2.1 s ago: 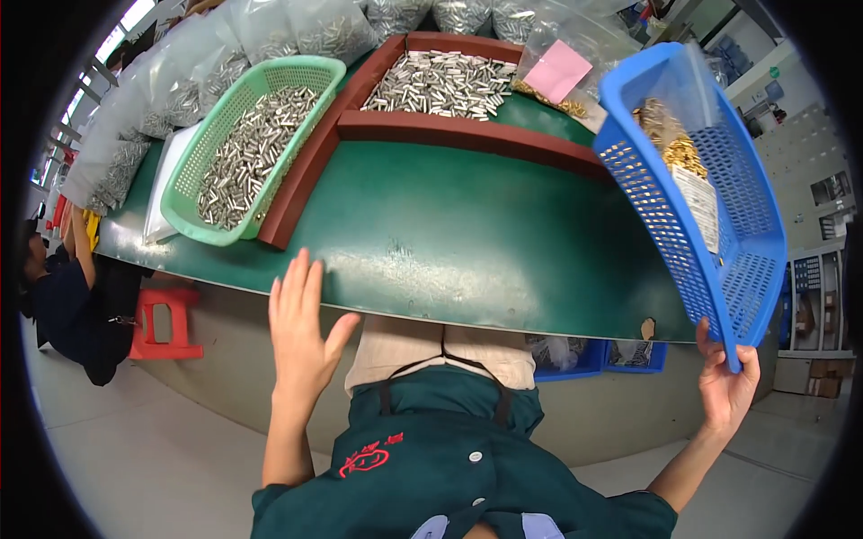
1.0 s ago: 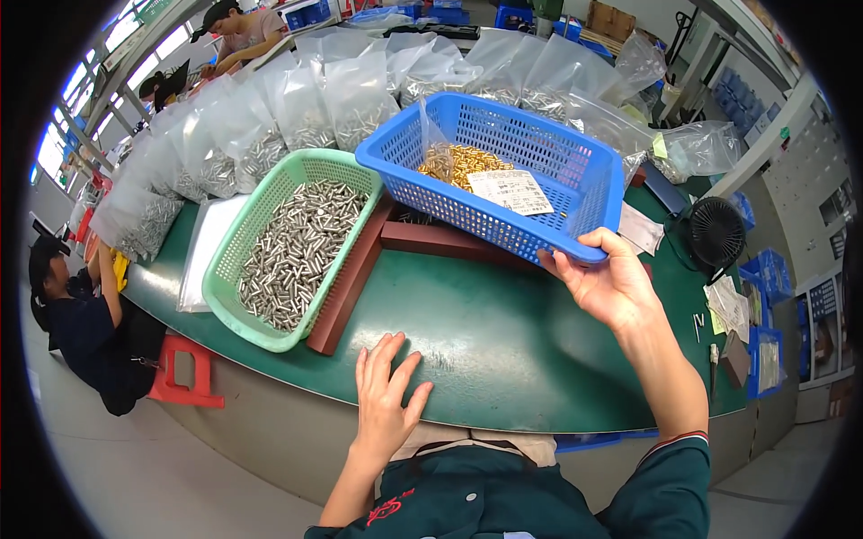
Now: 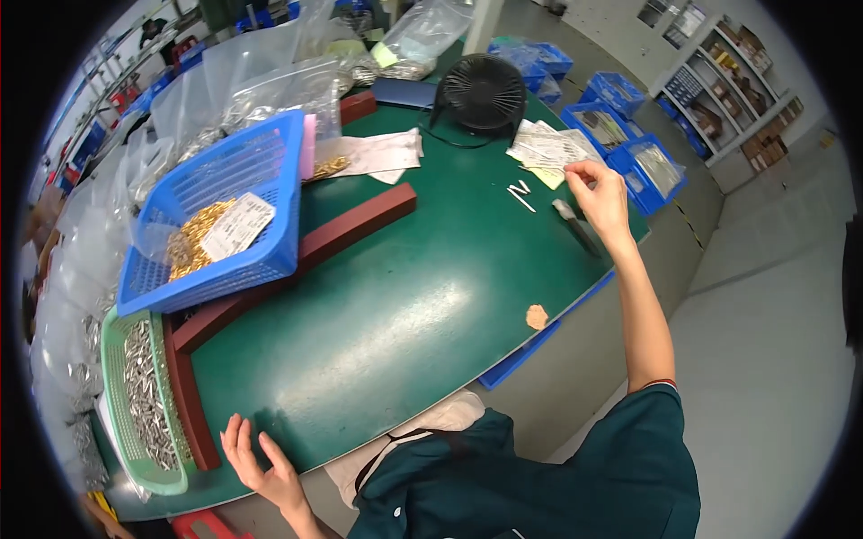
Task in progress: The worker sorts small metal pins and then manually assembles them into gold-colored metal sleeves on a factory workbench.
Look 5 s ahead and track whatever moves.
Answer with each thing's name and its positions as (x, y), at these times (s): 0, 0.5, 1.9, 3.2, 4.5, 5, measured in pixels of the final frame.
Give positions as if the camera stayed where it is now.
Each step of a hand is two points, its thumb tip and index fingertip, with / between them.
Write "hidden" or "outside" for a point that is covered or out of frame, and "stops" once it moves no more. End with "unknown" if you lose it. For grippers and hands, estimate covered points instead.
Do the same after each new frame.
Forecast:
blue plastic basket: (216, 218) (216, 218) (257, 244) (268, 234) hidden hidden
white printed paper slip: (237, 226) (237, 226) (256, 240) (336, 65) (353, 81) (342, 84)
small clear bag of metal parts: (162, 244) (162, 244) (177, 230) (181, 222) hidden hidden
pile of gold metal sleeves: (197, 236) (197, 236) (225, 265) (238, 251) hidden hidden
left hand: (256, 438)/(242, 423) (249, 458)/(233, 445) (218, 306)/(171, 301) (218, 316)/(180, 305) unknown
right hand: (566, 176)/(565, 172) (320, 156)/(333, 183) (289, 174)/(310, 156) (356, 85)/(355, 77) (394, 101)/(389, 94) unknown

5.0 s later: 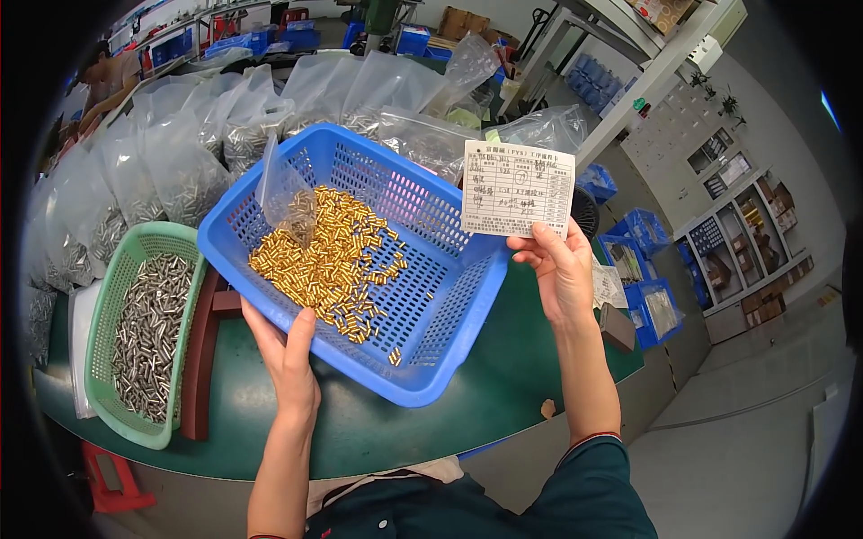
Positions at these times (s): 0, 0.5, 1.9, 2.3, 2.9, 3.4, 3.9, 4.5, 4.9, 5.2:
blue plastic basket: hidden hidden (365, 265) (362, 265) (360, 267) (352, 267) (351, 276) (337, 264) (341, 260) (343, 258)
white printed paper slip: (516, 189) (514, 191) (571, 285) (519, 314) (490, 342) stops
small clear bag of metal parts: hidden hidden (295, 200) (299, 204) (295, 204) (289, 201) (295, 205) (376, 125) (392, 131) (384, 119)
pile of gold metal sleeves: hidden hidden (339, 257) (341, 259) (340, 260) (325, 261) (319, 261) (303, 256) (306, 252) (308, 251)

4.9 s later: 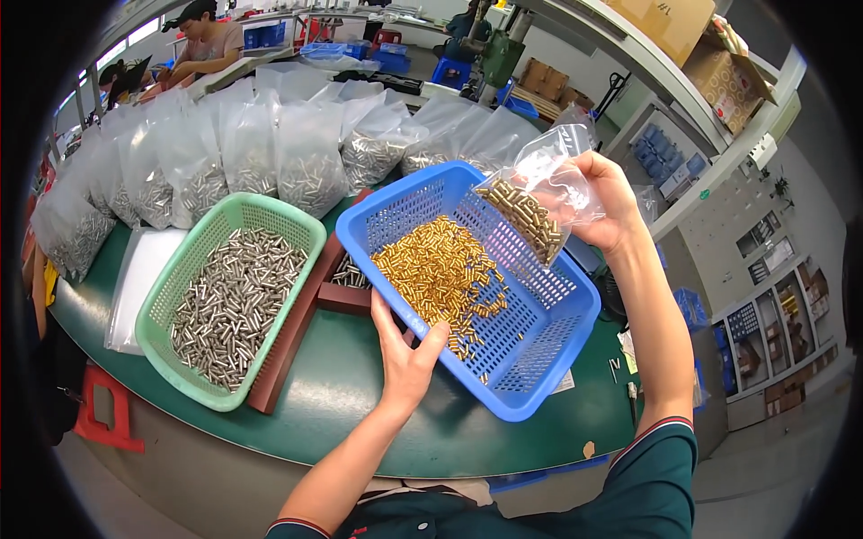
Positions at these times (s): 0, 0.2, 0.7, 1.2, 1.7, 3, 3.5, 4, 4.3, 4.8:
blue plastic basket: (467, 287) (468, 286) (468, 286) (469, 285) (468, 286) (469, 294) (476, 300) stops
small clear bag of metal parts: (542, 197) (538, 185) (498, 111) (440, 87) (439, 89) (637, 296) (600, 347) (581, 371) (581, 371) hidden
pile of gold metal sleeves: (436, 273) (437, 272) (436, 271) (436, 271) (434, 271) (443, 284) (457, 288) (450, 288) stops
right hand: (573, 161)/(549, 169) (569, 152)/(546, 159) (519, 74)/(500, 96) (471, 53)/(480, 74) (454, 50)/(462, 59) (651, 275)/(651, 286) (611, 336)/(610, 336) (602, 351)/(571, 382) (569, 350)/(520, 349) (572, 349)/(545, 335)

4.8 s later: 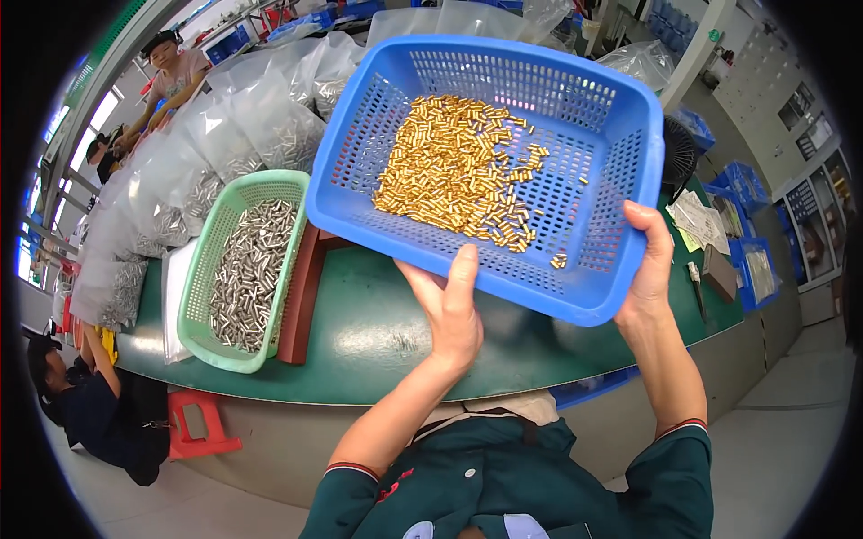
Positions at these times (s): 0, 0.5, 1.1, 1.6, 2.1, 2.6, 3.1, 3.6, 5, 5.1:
blue plastic basket: (488, 175) (509, 179) (508, 196) (506, 200) (488, 211) (482, 205) (478, 200) (479, 199) (498, 180) (500, 167)
pile of gold metal sleeves: (453, 168) (430, 202) (407, 258) (386, 285) (354, 321) (337, 330) (327, 346) (325, 353) (345, 340) (358, 324)
left hand: (462, 248)/(403, 215) (411, 281)/(327, 253) unknown
right hand: (628, 200)/(590, 193) (651, 162)/(624, 164) (655, 176)/(619, 171) (647, 184)/(604, 171) (628, 217)/(596, 156) (633, 236)/(605, 143) (634, 239)/(610, 129) (641, 240)/(611, 123) (654, 246)/(660, 112) (689, 215)/(683, 126)

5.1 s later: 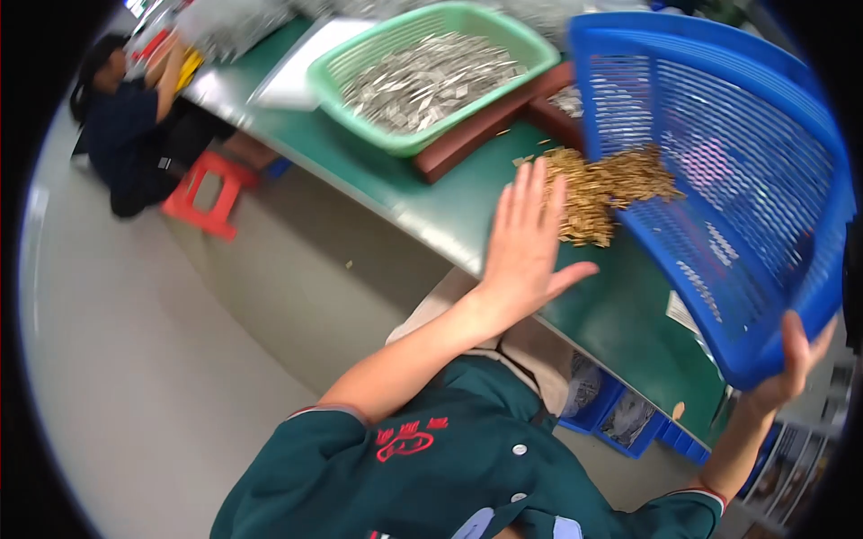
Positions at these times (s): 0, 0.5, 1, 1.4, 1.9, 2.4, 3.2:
blue plastic basket: (715, 195) (712, 177) (741, 208) (753, 215) (767, 213) (670, 72) (471, 31)
pile of gold metal sleeves: (593, 189) (600, 184) (605, 188) (615, 196) (604, 203) (576, 191) (576, 191)
left hand: (592, 275)/(568, 174) (638, 253)/(594, 158) (632, 253)/(593, 157) (630, 255)/(593, 155) (625, 253)/(590, 158) (632, 249)/(598, 163) (626, 246)/(628, 201)
right hand: (793, 333)/(817, 288) (810, 333)/(825, 296) (764, 374)/(822, 318) (754, 389)/(819, 331) (769, 388)/(829, 335) (813, 173)/(788, 152) (587, 50)/(551, 64)

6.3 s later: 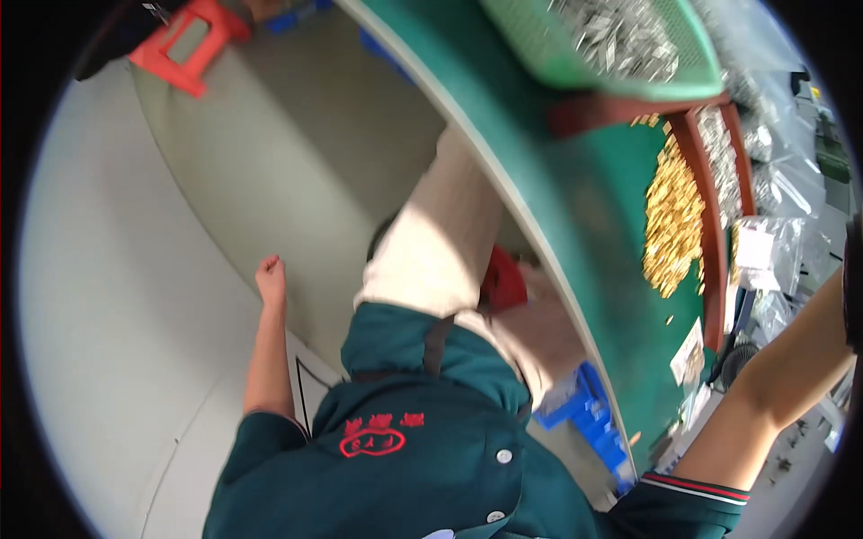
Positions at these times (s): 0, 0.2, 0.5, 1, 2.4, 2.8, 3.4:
left hand: (277, 258)/(276, 256) (218, 156)/(237, 143) unknown

